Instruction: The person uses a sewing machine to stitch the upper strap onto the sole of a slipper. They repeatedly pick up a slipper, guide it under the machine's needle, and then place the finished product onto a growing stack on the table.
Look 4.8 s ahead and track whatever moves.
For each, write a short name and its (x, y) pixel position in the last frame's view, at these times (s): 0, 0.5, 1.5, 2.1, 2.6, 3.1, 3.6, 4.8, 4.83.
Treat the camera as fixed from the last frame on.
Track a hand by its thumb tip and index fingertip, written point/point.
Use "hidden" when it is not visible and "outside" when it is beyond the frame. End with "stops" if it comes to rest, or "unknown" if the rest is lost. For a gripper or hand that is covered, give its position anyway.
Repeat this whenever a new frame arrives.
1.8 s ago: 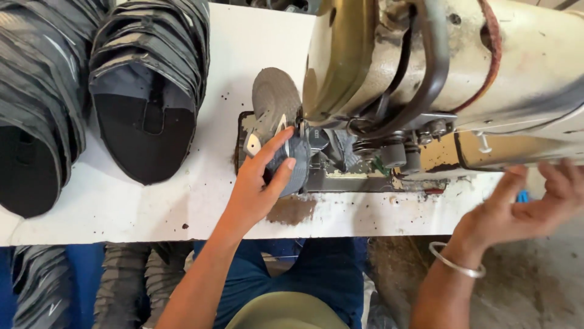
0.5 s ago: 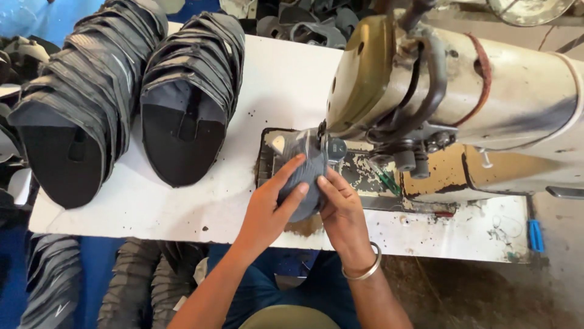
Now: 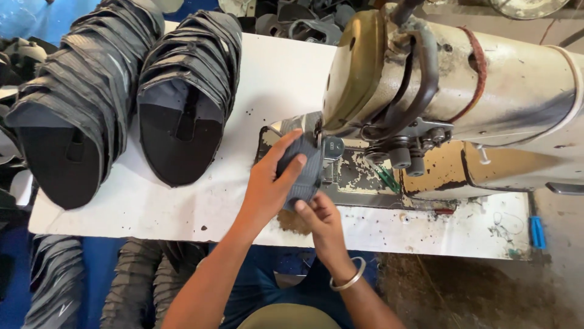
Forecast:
grey slipper upper: (301, 157) (299, 149) (289, 145) (284, 126) (299, 132) stops
grey slipper upper: (58, 154) (58, 154) (58, 154) (58, 154) (58, 154) (55, 152) (220, 263) (266, 180) (268, 178)
left hand: (303, 158)/(299, 132) (292, 189)/(291, 161) (302, 172)/(283, 146) (298, 139)/(290, 117) (247, 103)/(237, 86) (100, 120)/(64, 107) (231, 293)/(230, 281) (318, 228)/(310, 200) (320, 220)/(310, 191)
right hand: (301, 204)/(298, 195) (306, 188)/(302, 178) (312, 179)/(303, 179) (329, 190)/(320, 187) (306, 213)/(307, 212) (299, 211)/(302, 210) (245, 295)/(238, 261) (318, 200)/(320, 190) (320, 193)/(324, 186)

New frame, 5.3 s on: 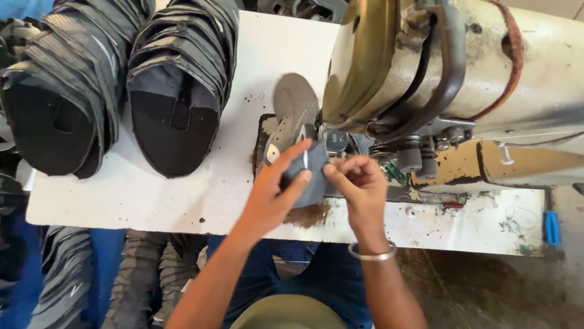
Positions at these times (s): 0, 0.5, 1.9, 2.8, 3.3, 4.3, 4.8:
grey slipper upper: (297, 142) (295, 140) (293, 153) (297, 110) (296, 98) (304, 102) (301, 121)
left hand: (307, 175)/(307, 143) (305, 164)/(308, 134) (318, 12)/(353, 51) (308, 133)/(300, 117) (304, 118)/(302, 112) (316, 96)/(306, 100) (307, 106)/(312, 108)
right hand: (334, 172)/(349, 170) (551, 173)/outside outside (314, 79)/(331, 62) (312, 72)/(328, 73) (311, 68)/(329, 42) (311, 79)/(323, 71)

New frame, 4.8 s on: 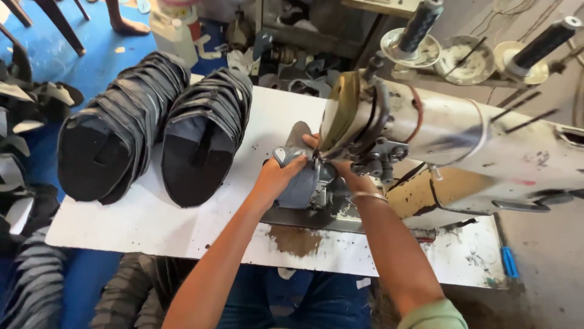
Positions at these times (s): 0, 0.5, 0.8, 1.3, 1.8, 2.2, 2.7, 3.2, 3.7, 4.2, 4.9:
grey slipper upper: (339, 181) (339, 181) (339, 181) (339, 181) (333, 189) (312, 132) (353, 85) hidden hidden hidden hidden
grey slipper upper: (297, 166) (302, 165) (302, 161) (301, 160) (303, 164) (299, 159) (295, 151) (301, 181) (303, 185) (298, 175) (294, 170)
left hand: (302, 156)/(305, 159) (308, 181)/(304, 169) (308, 180)/(303, 171) (305, 179)/(300, 167) (308, 170)/(300, 161) (305, 172)/(299, 165) (304, 174)/(292, 163) (302, 206)/(304, 189) (296, 182)/(300, 170) (292, 164)/(295, 153) (297, 188)/(295, 163)
right hand: (305, 140)/(314, 136) (320, 148)/(329, 127) (352, 135)/(358, 118) (361, 179)/(357, 175) (322, 202)/(344, 174) (324, 181)/(323, 166) (334, 154)/(333, 154) (325, 191)/(311, 189) (312, 207)/(307, 193) (297, 210)/(291, 203) (308, 191)/(302, 183)

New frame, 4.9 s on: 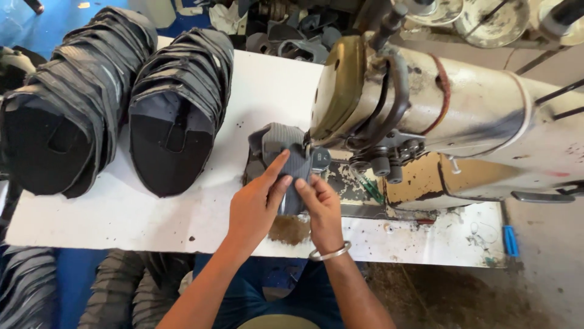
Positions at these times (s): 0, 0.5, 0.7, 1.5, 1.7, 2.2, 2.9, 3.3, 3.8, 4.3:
grey slipper upper: (285, 160) (290, 172) (288, 160) (282, 139) stops
grey slipper upper: (47, 144) (47, 144) (47, 144) (47, 144) (47, 144) (43, 131) (99, 187) (247, 227) (242, 244) (245, 250)
left hand: (289, 181)/(285, 151) (291, 167)/(273, 143) (296, 185)/(278, 162) (302, 123)/(311, 111) (293, 115)/(289, 98) (65, 112)/(19, 113) (155, 167)/(128, 163) (260, 264)/(258, 240) (252, 280)/(257, 259) (247, 292)/(249, 285)
right hand: (302, 181)/(295, 171) (305, 199)/(301, 198) (308, 186)/(302, 178) (305, 213)/(304, 212) (301, 215)/(302, 213) (293, 215)/(296, 213) (298, 214)/(302, 214) (301, 215)/(304, 214) (309, 215)/(311, 215) (312, 214)/(316, 213)

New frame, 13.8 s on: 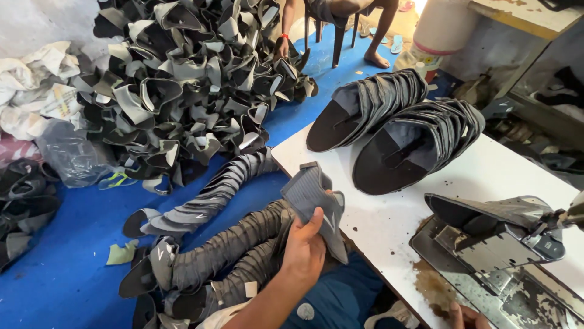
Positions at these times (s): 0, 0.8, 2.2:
grey slipper upper: (315, 206) (300, 203) (402, 232)
left hand: (319, 210)/(325, 196) (334, 233)/(328, 219) (395, 273)/(409, 261)

